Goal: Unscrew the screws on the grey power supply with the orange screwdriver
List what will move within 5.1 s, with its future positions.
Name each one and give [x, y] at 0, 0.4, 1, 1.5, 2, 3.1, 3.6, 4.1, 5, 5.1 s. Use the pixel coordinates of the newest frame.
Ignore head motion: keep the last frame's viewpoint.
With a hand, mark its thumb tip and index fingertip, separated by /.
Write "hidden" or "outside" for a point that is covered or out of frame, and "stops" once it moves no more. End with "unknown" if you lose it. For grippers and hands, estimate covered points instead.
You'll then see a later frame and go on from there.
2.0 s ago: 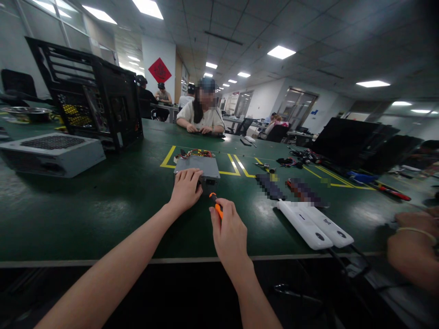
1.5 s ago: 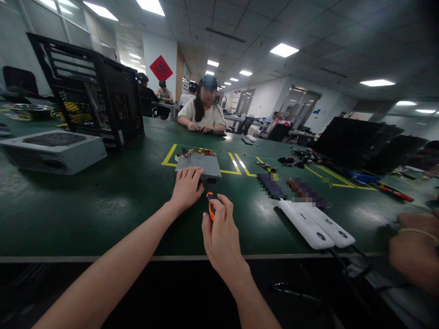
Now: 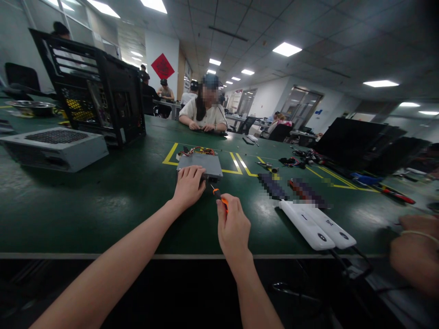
right hand: [219, 204]/[219, 198] [216, 206]/[215, 199] [212, 212]/[209, 200] [213, 211]/[209, 199] [214, 209]/[214, 200] [214, 210]/[211, 198] [215, 208]/[213, 198] [214, 207]/[215, 200] [214, 210]/[214, 198] [214, 209]/[210, 196]

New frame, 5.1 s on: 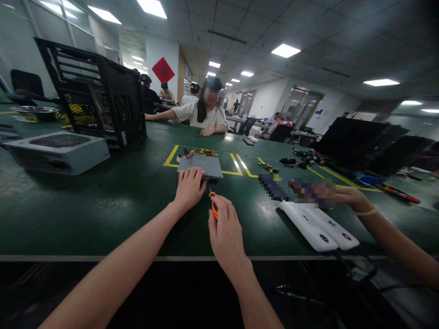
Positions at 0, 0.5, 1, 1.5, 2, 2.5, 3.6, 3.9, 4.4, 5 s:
right hand: [214, 211]/[210, 198] [216, 210]/[214, 199] [217, 210]/[216, 202] [214, 214]/[212, 202] [216, 212]/[214, 202] stops

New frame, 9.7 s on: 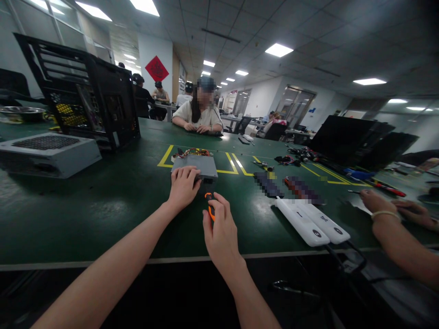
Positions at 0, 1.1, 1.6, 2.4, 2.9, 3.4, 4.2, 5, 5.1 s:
orange and black screwdriver: [209, 201] [210, 199] [207, 199] [210, 198] [210, 200] [209, 198] [214, 199] [241, 204] [242, 204]
left hand: [198, 181]/[201, 173] [199, 180]/[201, 173] [199, 180]/[201, 173] [198, 180]/[200, 173] [199, 181]/[200, 173] [199, 181]/[200, 174] [199, 181]/[201, 174] [196, 189]/[197, 191] [198, 196]/[200, 196]
right hand: [209, 211]/[207, 202] [210, 210]/[207, 201] [212, 210]/[207, 199] [209, 207]/[208, 199] [210, 208]/[209, 199] [209, 209]/[207, 200] [213, 207]/[214, 199] [251, 214]/[249, 208] [252, 212]/[250, 207]

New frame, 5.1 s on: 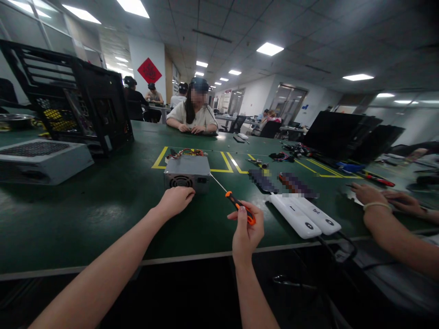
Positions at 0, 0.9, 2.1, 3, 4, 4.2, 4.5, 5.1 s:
orange and black screwdriver: [233, 200] [230, 202] [224, 204] [219, 206] [218, 205] [219, 204] [225, 202] [226, 202]
left hand: [193, 195]/[195, 195] [196, 197]/[197, 198] [195, 182]/[194, 177] [198, 186]/[199, 180] [196, 185]/[199, 187] [196, 184]/[200, 186] [199, 189]/[198, 191] [196, 187]/[195, 194]
right hand: [243, 207]/[242, 203] [239, 207]/[238, 204] [232, 210]/[231, 206] [224, 216]/[222, 208] [223, 215]/[223, 207] [223, 215]/[222, 207] [229, 212]/[227, 206] [227, 212]/[226, 206]

